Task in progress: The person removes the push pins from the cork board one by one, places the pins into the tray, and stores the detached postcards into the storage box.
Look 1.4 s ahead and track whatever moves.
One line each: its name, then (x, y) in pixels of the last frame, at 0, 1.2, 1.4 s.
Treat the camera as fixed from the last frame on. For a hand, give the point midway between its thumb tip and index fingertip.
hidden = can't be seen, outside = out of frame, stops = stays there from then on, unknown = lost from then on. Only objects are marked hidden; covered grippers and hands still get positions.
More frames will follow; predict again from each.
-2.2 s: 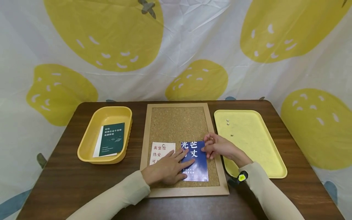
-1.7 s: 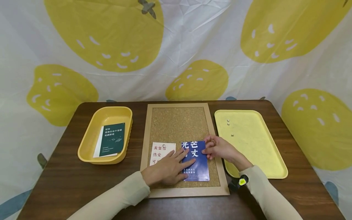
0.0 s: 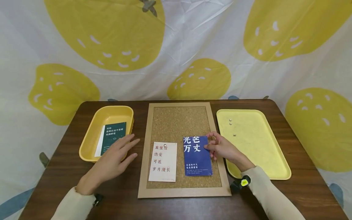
blue postcard with white characters: (197, 156) (197, 153) (195, 149)
left hand: (142, 146) (103, 136) (103, 135)
right hand: (205, 141) (205, 137) (203, 133)

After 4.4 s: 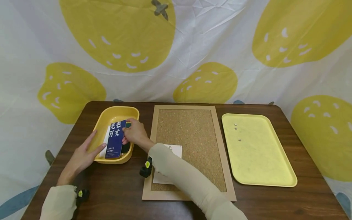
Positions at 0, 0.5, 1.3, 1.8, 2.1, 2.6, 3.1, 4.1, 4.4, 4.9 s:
right hand: (129, 124) (129, 124) (131, 123) (145, 123) (154, 126) (168, 136) (173, 143) stops

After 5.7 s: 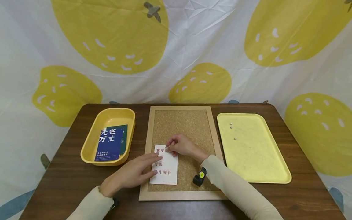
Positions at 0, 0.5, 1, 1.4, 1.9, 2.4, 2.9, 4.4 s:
silver push pin: (166, 148) (166, 148) (166, 148) (166, 148) (166, 148) (166, 147) (166, 147) (223, 129)
left hand: (162, 162) (167, 167) (167, 168) unknown
right hand: (169, 147) (169, 147) (169, 147) (169, 147) (168, 147) (168, 146) (168, 145) (223, 129)

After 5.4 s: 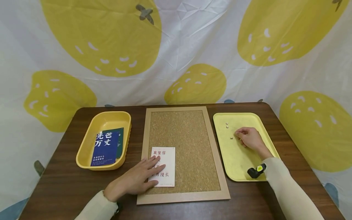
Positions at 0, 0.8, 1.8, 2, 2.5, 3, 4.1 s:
right hand: (235, 132) (234, 132) (219, 127) (210, 129) (189, 137) (176, 143) (175, 147)

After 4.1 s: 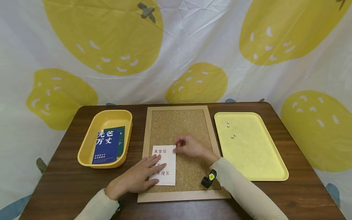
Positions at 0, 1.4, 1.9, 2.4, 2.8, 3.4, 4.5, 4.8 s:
white postcard with red characters: (164, 165) (164, 164) (163, 164) (163, 164) (163, 164) (163, 164) (163, 162) (160, 154)
left hand: (165, 169) (163, 162) (138, 147) (104, 138) (100, 140) stops
right hand: (175, 146) (175, 147) (175, 147) (175, 147) (175, 147) (175, 147) (175, 143) (172, 136)

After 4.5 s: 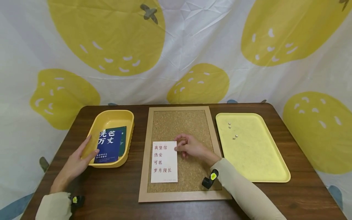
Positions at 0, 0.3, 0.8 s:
white postcard with red characters: (164, 162) (161, 154) hidden
right hand: (176, 143) (174, 136) unknown

